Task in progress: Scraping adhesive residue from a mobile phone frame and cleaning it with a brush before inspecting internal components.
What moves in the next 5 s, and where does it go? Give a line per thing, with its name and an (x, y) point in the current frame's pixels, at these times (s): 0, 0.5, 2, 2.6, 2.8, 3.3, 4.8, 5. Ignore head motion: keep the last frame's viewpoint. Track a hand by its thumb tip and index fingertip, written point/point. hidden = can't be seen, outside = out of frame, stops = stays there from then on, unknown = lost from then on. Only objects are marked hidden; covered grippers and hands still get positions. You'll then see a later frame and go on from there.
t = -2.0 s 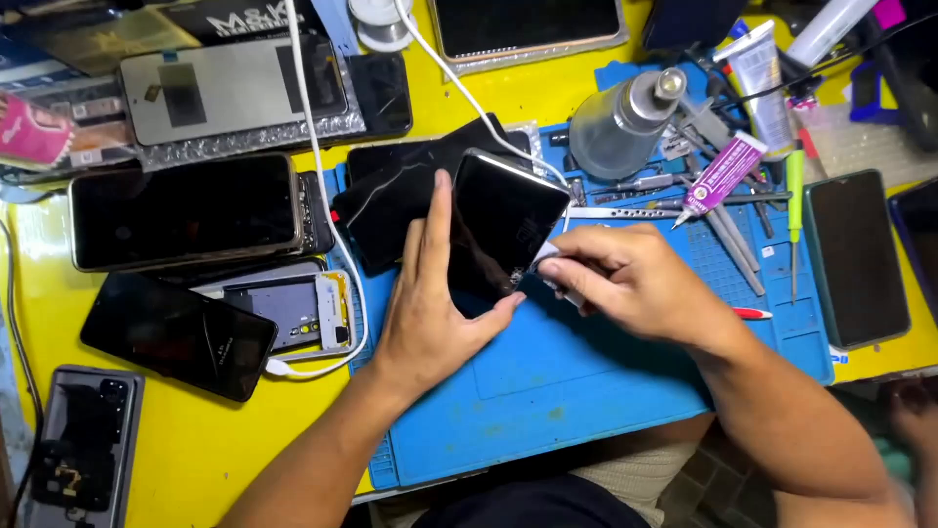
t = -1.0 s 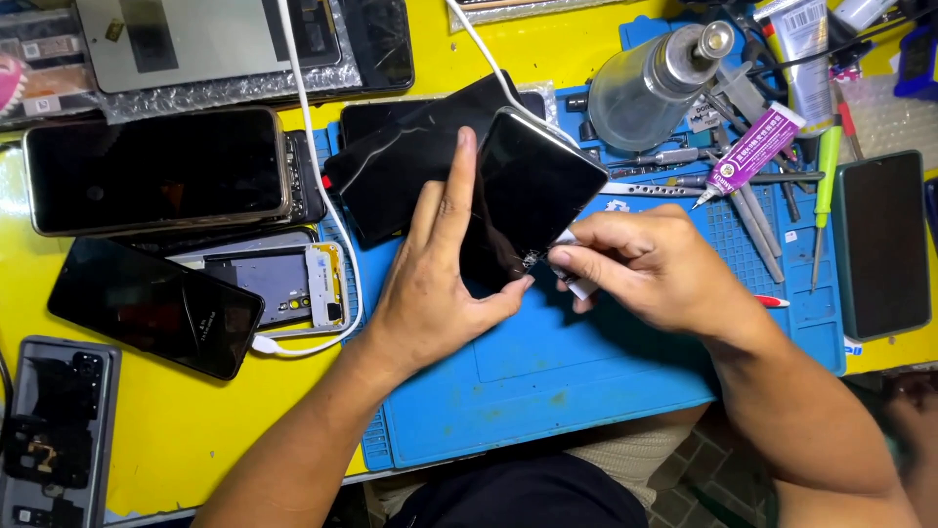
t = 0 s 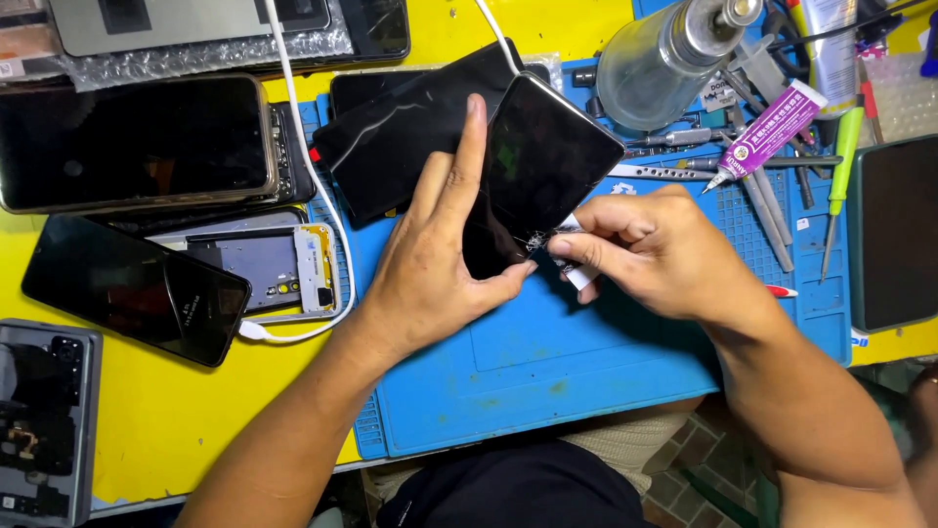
black smartphone with cracked screen: (536, 173) (528, 171) (527, 185) (532, 188) (527, 187) (539, 206) (489, 175) (487, 179)
thin white card with black print: (573, 252) (564, 245) (559, 267) (563, 277) (560, 276) (565, 286) (535, 269) (535, 264)
red and white toothbrush: (774, 290) (774, 290) (774, 290) (774, 290) (774, 290) hidden (760, 252) (886, 97)
left hand: (530, 269)/(469, 106) (530, 268)/(458, 104) (525, 274)/(466, 109) (522, 277)/(474, 115) (521, 276)/(469, 115) (523, 284)/(487, 131) (428, 202)/(450, 157) (425, 199)/(451, 156)
right hand: (556, 246)/(570, 266) (546, 240)/(557, 254) (537, 261)/(562, 281) (539, 268)/(567, 293) (536, 270)/(565, 293) (550, 267)/(545, 242) (730, 259)/(726, 236) (859, 120)/(895, 85)

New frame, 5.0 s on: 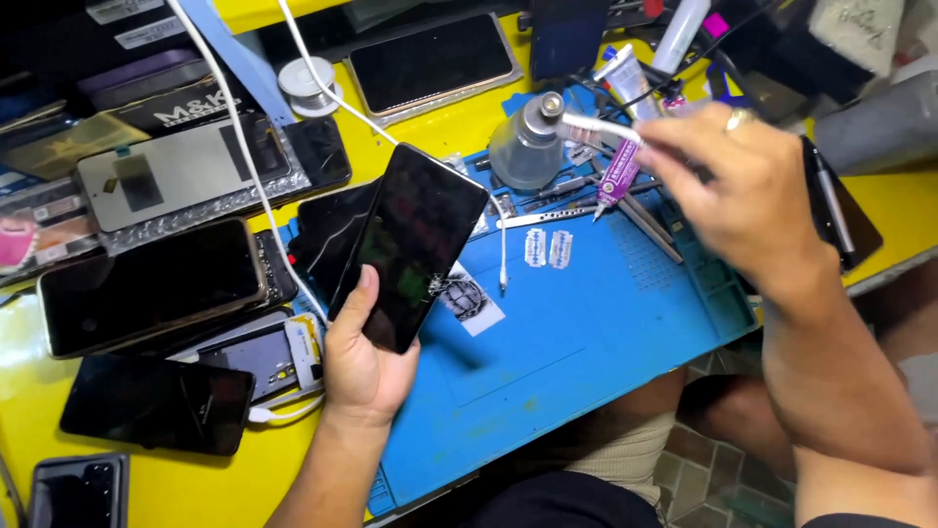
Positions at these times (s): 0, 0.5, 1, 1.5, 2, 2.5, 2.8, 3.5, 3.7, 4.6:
black smartphone with cracked screen: (416, 246) (419, 245) (425, 250) (435, 260) (433, 260) (422, 254) (434, 258) (452, 270) stops
thin white card with black print: (467, 299) (474, 297) (478, 302) (488, 312) (482, 311) (465, 305) (484, 318) (484, 335) (481, 337) (479, 344)
red and white toothbrush: (638, 138) (628, 116) (626, 115) (546, 251) (574, 233) (562, 257) (575, 289) stops
left hand: (371, 269)/(388, 237) (377, 269)/(387, 231) (384, 272)/(384, 230) (403, 275)/(419, 251) (399, 278)/(407, 248) (386, 276)/(396, 255) (368, 273)/(394, 266) (387, 286)/(410, 287) (383, 283)/(408, 285) (389, 276)/(412, 278)
right hand: (635, 153)/(641, 130) (628, 127)/(621, 106) (629, 127)/(626, 112) (565, 247)/(526, 253) (580, 222)/(558, 230) (550, 256)/(547, 241) (483, 311)/(474, 321) (473, 327)/(477, 342) (468, 330)/(469, 343) (468, 340)/(474, 357)

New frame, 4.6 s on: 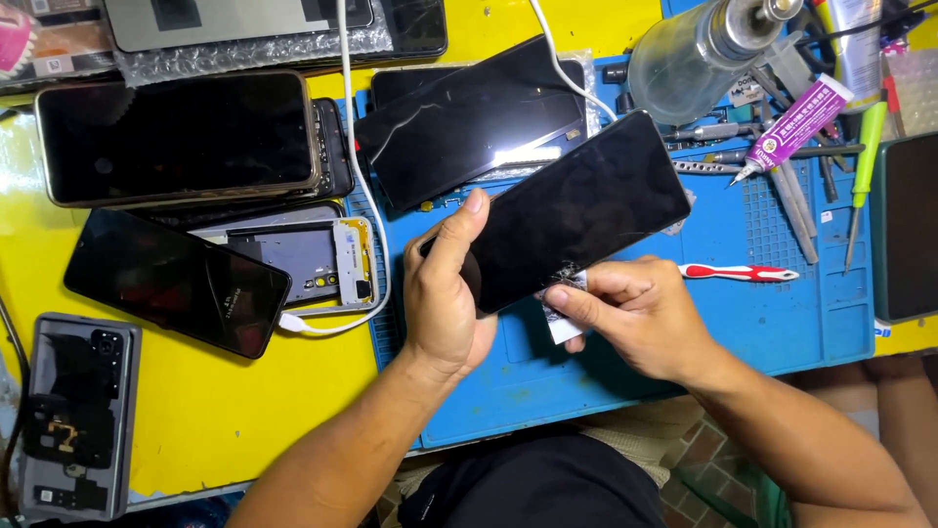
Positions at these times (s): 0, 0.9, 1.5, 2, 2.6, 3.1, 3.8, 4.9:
black smartphone with cracked screen: (566, 214) (573, 219) (575, 221) (580, 226) (577, 225) (575, 228) (581, 233) (584, 228)
thin white card with black print: (564, 307) (560, 316) (551, 322) (544, 328) (533, 332) (529, 332) (523, 337) (542, 336)
left hand: (481, 200)/(508, 208) (489, 208)/(514, 218) (496, 207)/(516, 222) (507, 204)/(529, 220) (503, 202)/(526, 222) (499, 203)/(523, 223) (501, 211)/(517, 226) (496, 206)/(531, 181)
right hand: (553, 298)/(554, 319) (545, 309)/(543, 320) (543, 313)/(541, 326) (536, 320)/(531, 329) (523, 322)/(519, 335) (519, 322)/(515, 340) (513, 326)/(510, 352) (526, 338)/(514, 329)

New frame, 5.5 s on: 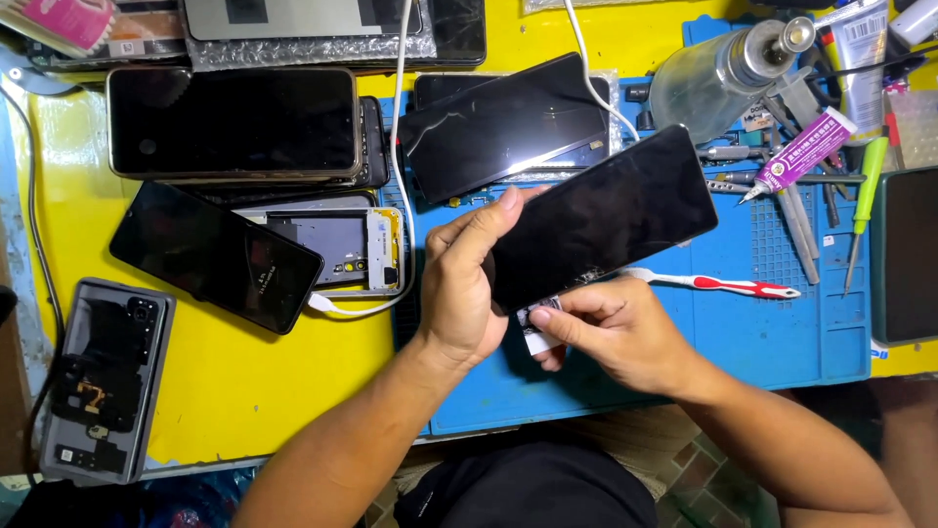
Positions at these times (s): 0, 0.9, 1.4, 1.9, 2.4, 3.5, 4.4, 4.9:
black smartphone with cracked screen: (595, 220) (599, 232) (553, 185) (517, 163) (548, 167) (492, 205) (496, 208) (480, 197)
thin white card with black print: (541, 326) (529, 333) (510, 301) (510, 287) (528, 278) (564, 297) (565, 307) (559, 297)
left hand: (516, 192)/(537, 182) (524, 204)/(540, 195) (447, 176)/(486, 161) (416, 158)/(457, 133) (429, 167)/(480, 143) (422, 141)/(541, 169) (426, 138)/(547, 175) (410, 137)/(529, 156)
right hand: (535, 318)/(529, 333) (522, 320)/(514, 340) (552, 391)/(614, 382) (617, 496)/(636, 500) (504, 300)/(502, 269) (558, 292)/(565, 322) (559, 313)/(578, 333) (558, 304)/(551, 303)

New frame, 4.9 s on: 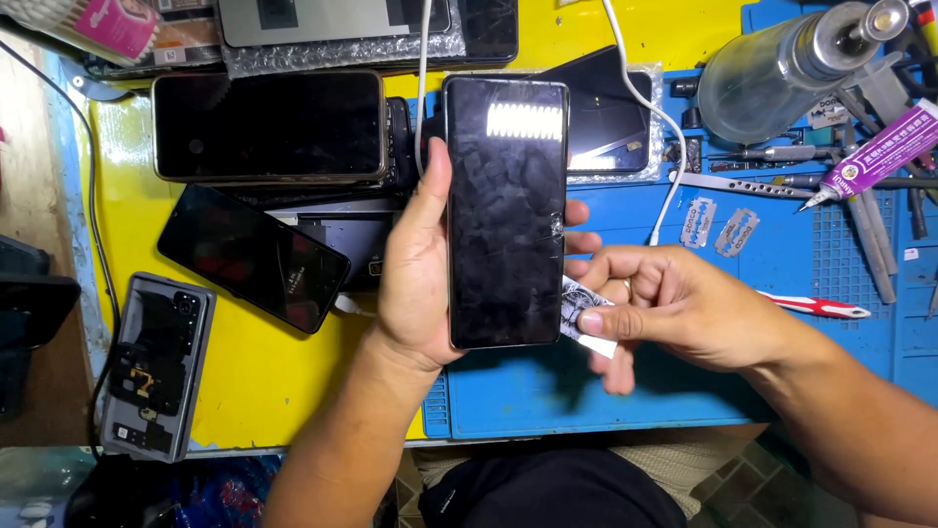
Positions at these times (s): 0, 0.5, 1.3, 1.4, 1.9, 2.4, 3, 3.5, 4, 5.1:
black smartphone with cracked screen: (506, 213) (504, 215) (491, 213) (491, 212) (470, 211) (467, 207) (457, 199) (460, 188) stops
thin white card with black print: (588, 317) (580, 327) (572, 316) (573, 316) (578, 312) (573, 301) (573, 285) (584, 272) (580, 276) (570, 278)
left hand: (434, 150)/(560, 170) (428, 154)/(560, 189) (416, 156)/(551, 192) (412, 157)/(551, 193) (386, 168)/(531, 180) (383, 169)/(528, 184) (368, 173)/(516, 177) (361, 172)/(514, 134) (359, 168)/(516, 173) (365, 179)/(492, 115)
right hand: (587, 326)/(579, 322) (577, 336)/(587, 334) (565, 322)/(578, 321) (568, 322)/(581, 321) (576, 327)/(565, 325) (571, 318)/(578, 319) (571, 304)/(584, 309) (593, 296)/(601, 299) (575, 309)/(561, 327) (567, 310)/(559, 340)

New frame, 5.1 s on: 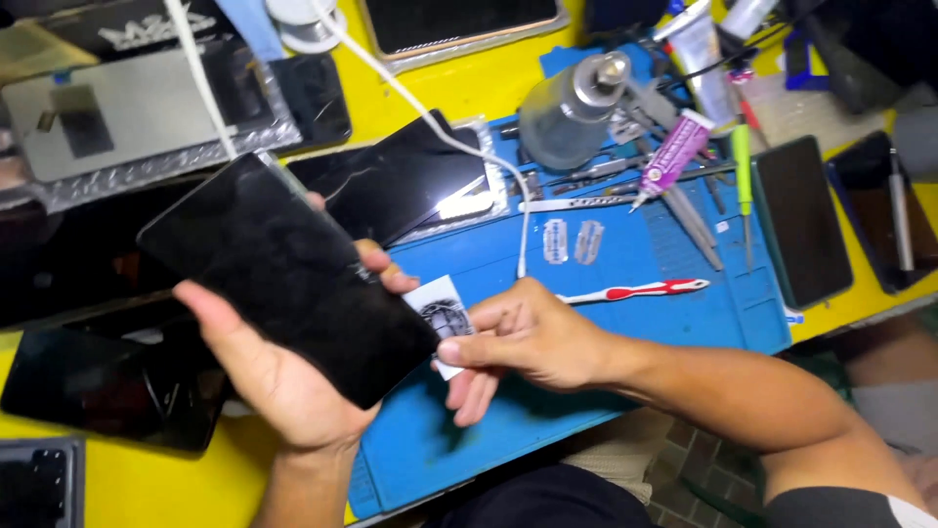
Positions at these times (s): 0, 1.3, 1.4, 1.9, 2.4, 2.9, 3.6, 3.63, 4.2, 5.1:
black smartphone with cracked screen: (289, 279) (296, 278) (290, 276) (339, 279) (366, 283) (350, 282) (355, 280) (354, 281) (353, 280) (377, 283)
thin white card with black print: (443, 323) (448, 315) (445, 310) (465, 333) (486, 333) (476, 330) (468, 339) (467, 339) (471, 343) (499, 348)
red and white toothbrush: (620, 293) (620, 293) (620, 293) (623, 291) (719, 94) (720, 102) (560, 309) (564, 303) (574, 249) (547, 252)
left hand: (187, 294)/(311, 204) (190, 287)/(310, 201) (182, 280)/(306, 210) (237, 275)/(362, 213) (271, 272)/(395, 227) (252, 275)/(370, 212) (266, 269)/(386, 235) (266, 269)/(387, 236) (262, 273)/(393, 224) (300, 262)/(430, 268)
right hand: (444, 354)/(450, 382) (448, 349)/(454, 378) (474, 351)/(479, 364) (616, 307)/(616, 291) (730, 113)/(730, 84) (733, 113)/(728, 84) (622, 295)/(553, 294) (624, 291)/(555, 293) (591, 253)/(587, 235) (491, 371)/(506, 400)

